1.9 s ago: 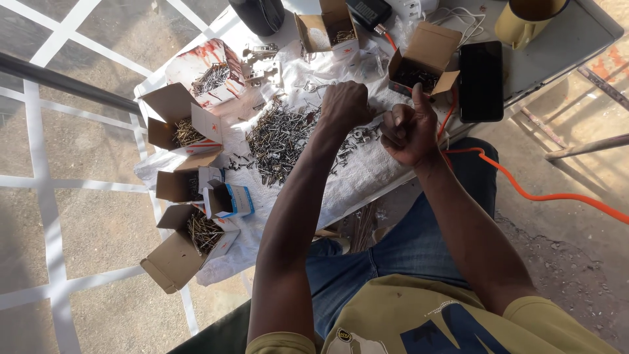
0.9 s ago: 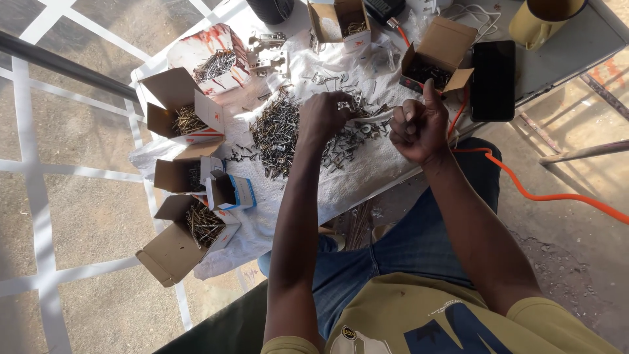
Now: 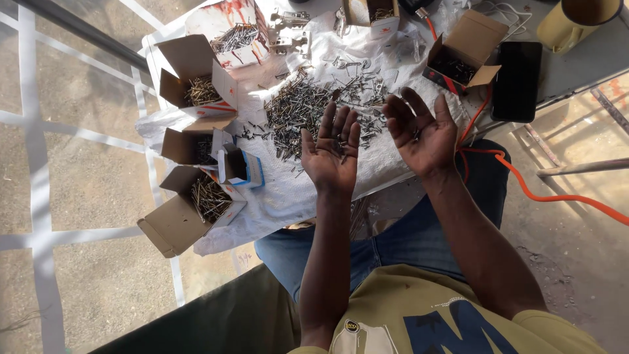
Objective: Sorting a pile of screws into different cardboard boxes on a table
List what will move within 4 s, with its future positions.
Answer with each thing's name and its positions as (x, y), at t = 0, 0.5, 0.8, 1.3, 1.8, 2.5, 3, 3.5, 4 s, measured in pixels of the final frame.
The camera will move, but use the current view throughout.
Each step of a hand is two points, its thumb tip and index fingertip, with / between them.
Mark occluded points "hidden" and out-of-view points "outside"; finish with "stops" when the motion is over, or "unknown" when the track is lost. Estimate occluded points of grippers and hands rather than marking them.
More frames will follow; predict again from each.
small bunch of dark screws: (416, 133) (360, 176) hidden hidden hidden hidden hidden hidden hidden
few dark screws: (340, 148) (324, 169) hidden hidden hidden hidden hidden hidden hidden
left hand: (303, 130)/(332, 106) (280, 171)/(309, 131) (338, 178)/(345, 152) (341, 174)/(351, 155) (305, 164)/(309, 166) (310, 160)/(315, 165) (303, 162)/(309, 169) (305, 162)/(308, 167) (312, 160)/(316, 167)
right hand: (442, 97)/(405, 90) (377, 138)/(345, 131) (375, 139)/(352, 134) (380, 129)/(371, 147) (432, 32)/(441, 42) (507, 82)/(548, 72) (503, 80)/(544, 82) (501, 71)/(550, 67) (353, 140)/(363, 122)

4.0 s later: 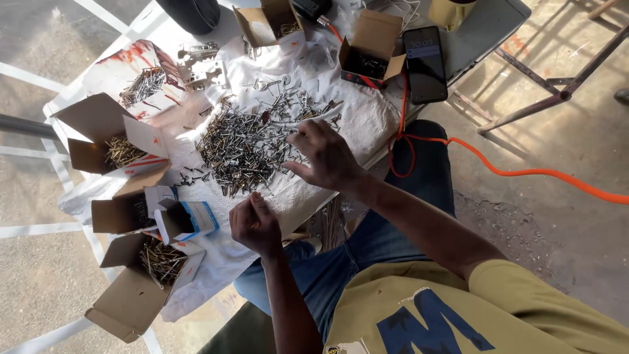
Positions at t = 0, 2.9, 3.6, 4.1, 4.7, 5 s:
right hand: (287, 162)/(291, 142) (292, 128)/(296, 127) (293, 125)/(290, 115) (330, 94)/(319, 97) stops

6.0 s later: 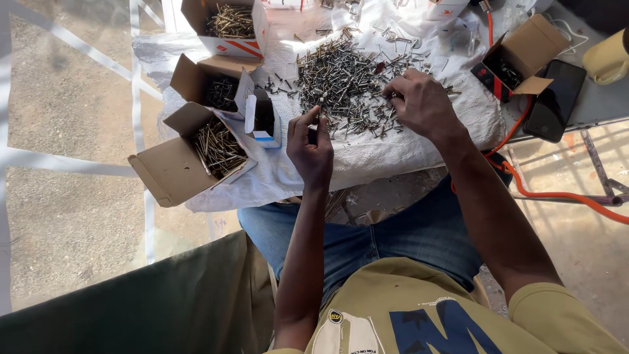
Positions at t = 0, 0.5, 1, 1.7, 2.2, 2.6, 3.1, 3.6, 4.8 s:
handful of short black screws: hidden (424, 85) hidden hidden (400, 83) hidden hidden hidden (404, 116)
left hand: (322, 116)/(317, 106) (325, 119)/(322, 109) (328, 116)/(325, 108) (328, 120)/(325, 112) (329, 118)/(327, 112) (328, 118)/(327, 111) (327, 117)/(326, 110) (328, 117)/(322, 109) (354, 124)/(344, 110)
right hand: (393, 102)/(389, 96) (406, 85)/(408, 84) (389, 108)/(390, 105) (369, 84)/(367, 74) (394, 67)/(392, 72) (360, 94)/(361, 92) (368, 76)/(368, 84) (367, 96)/(367, 96) (415, 97)/(391, 87)

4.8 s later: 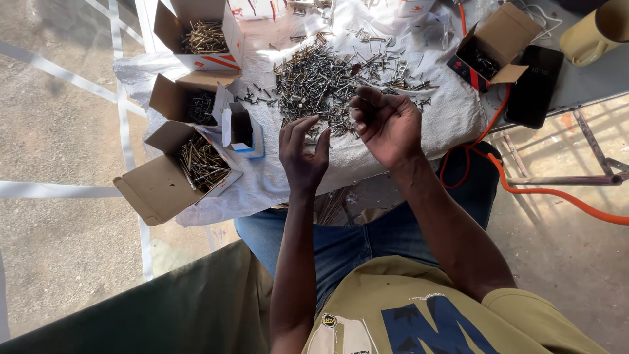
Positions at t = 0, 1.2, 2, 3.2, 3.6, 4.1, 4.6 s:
handful of short black screws: (378, 116) (468, 115) hidden (397, 81) hidden hidden hidden
left hand: (329, 128)/(318, 115) (323, 125)/(310, 111) (326, 127)/(310, 105) (329, 131)/(333, 125) stops
right hand: (387, 96)/(363, 88) (489, 82)/(470, 95) (407, 70)/(411, 64) (376, 63)/(377, 63) (369, 58)/(367, 63) (374, 64)/(377, 65) (312, 80)/(330, 89)

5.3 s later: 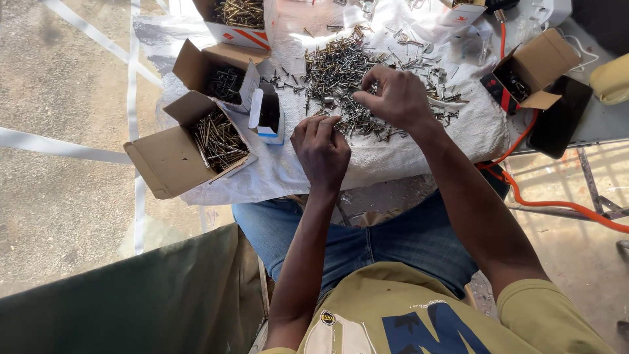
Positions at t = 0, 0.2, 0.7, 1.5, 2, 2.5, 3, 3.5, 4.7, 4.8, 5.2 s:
left hand: (333, 128)/(339, 119) (332, 131)/(340, 121) (319, 143)/(317, 111) (345, 137)/(351, 125) (339, 129)/(340, 107) (345, 136)/(344, 120) (344, 134)/(345, 123) stops
right hand: (361, 94)/(367, 90) (365, 108)/(367, 101) (360, 116)/(358, 109) (329, 98)/(321, 88) (361, 92)/(351, 85) (317, 93)/(317, 91) (307, 84)/(315, 89) (318, 79)/(313, 83) (269, 74)/(271, 68) (271, 88)/(262, 73) (283, 93)/(286, 83)

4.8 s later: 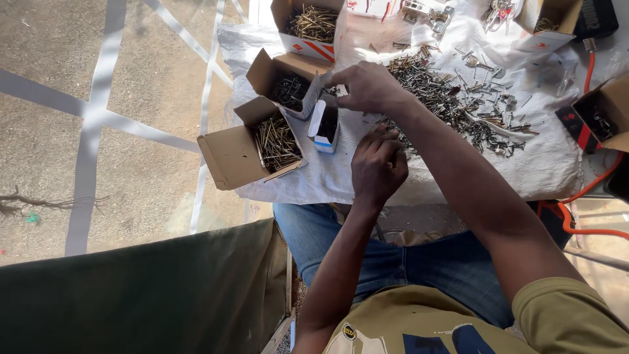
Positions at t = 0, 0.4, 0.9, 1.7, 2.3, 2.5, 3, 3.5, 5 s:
right hand: (331, 101)/(324, 85) (341, 105)/(345, 96) (337, 97)/(345, 93) (349, 86)/(352, 83) (353, 98)/(355, 94) (350, 102)/(356, 99) (353, 95)/(357, 98) (399, 67)/(392, 77) (346, 77)/(358, 75)

